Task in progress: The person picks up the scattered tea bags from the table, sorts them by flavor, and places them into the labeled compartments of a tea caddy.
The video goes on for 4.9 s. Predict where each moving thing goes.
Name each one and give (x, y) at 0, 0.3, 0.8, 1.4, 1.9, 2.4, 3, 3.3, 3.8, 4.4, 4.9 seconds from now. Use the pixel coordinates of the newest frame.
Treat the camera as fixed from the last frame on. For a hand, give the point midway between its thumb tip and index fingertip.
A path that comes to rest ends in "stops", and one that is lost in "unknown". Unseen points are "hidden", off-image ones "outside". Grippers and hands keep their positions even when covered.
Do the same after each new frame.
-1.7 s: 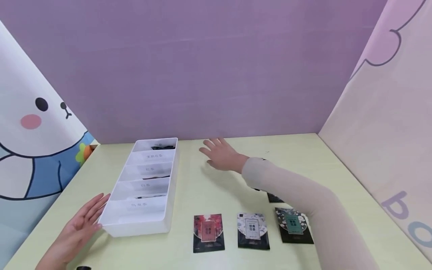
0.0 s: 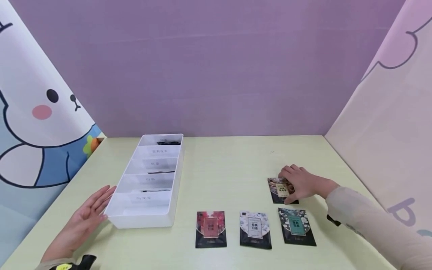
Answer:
yellow and black tea bag: (282, 191) (282, 190) (278, 183) (247, 165) (208, 165) (160, 187) (146, 205) (145, 209) (148, 212) (152, 211) (152, 211)
right hand: (279, 190) (279, 191) (277, 180) (249, 160) (211, 161) (168, 184) (158, 203) (157, 208) (159, 217) (169, 216) (198, 216)

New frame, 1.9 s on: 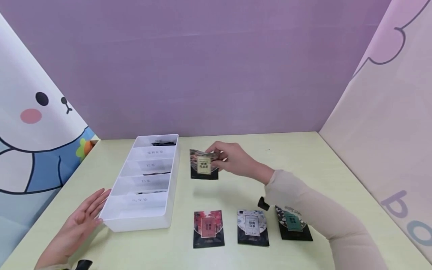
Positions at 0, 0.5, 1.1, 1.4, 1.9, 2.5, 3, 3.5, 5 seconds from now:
yellow and black tea bag: (204, 165) (156, 188) (142, 207) (141, 211) (144, 214) (149, 213) stops
red and black tea bag: (209, 228) (209, 228) (209, 228) (209, 228) (209, 228) (209, 228) (209, 228) (208, 230) (211, 195)
right hand: (207, 160) (164, 185) (154, 205) (153, 210) (155, 219) (166, 217) (196, 216) (206, 219) (209, 187)

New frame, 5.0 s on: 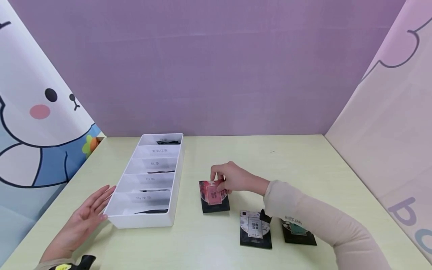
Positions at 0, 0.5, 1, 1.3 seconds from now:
red and black tea bag: (214, 196) (211, 175) (198, 161) (188, 156)
right hand: (212, 187) (210, 167) (198, 153) (190, 148)

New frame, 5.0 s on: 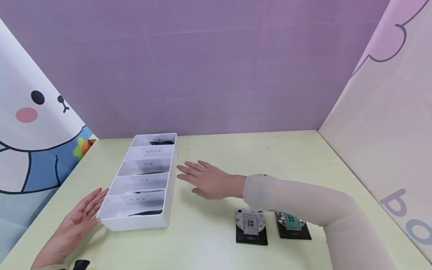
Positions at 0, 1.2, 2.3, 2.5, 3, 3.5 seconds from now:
white and black tea bag: (251, 226) (251, 226) (242, 198) (237, 187) (219, 167) hidden
right hand: (184, 184) (239, 220) (237, 191) (234, 178) (219, 157) unknown

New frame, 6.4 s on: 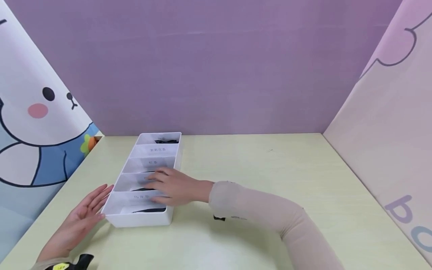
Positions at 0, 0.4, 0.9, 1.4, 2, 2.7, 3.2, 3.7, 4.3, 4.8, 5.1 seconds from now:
teal floral tea bag: (296, 226) (296, 226) (296, 226) (296, 226) (296, 226) (291, 220) (285, 208) (273, 186) (250, 167) (227, 151) hidden
right hand: (147, 194) (174, 197) (216, 192) (244, 194) (274, 204) (280, 218) (277, 205) (273, 177) (249, 157) (225, 144) unknown

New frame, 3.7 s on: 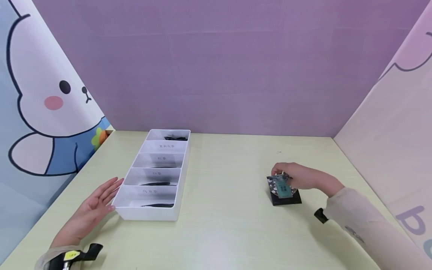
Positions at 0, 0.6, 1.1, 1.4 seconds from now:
teal floral tea bag: (283, 189) (261, 169) (238, 152) hidden
right hand: (280, 179) (257, 159) (234, 144) unknown

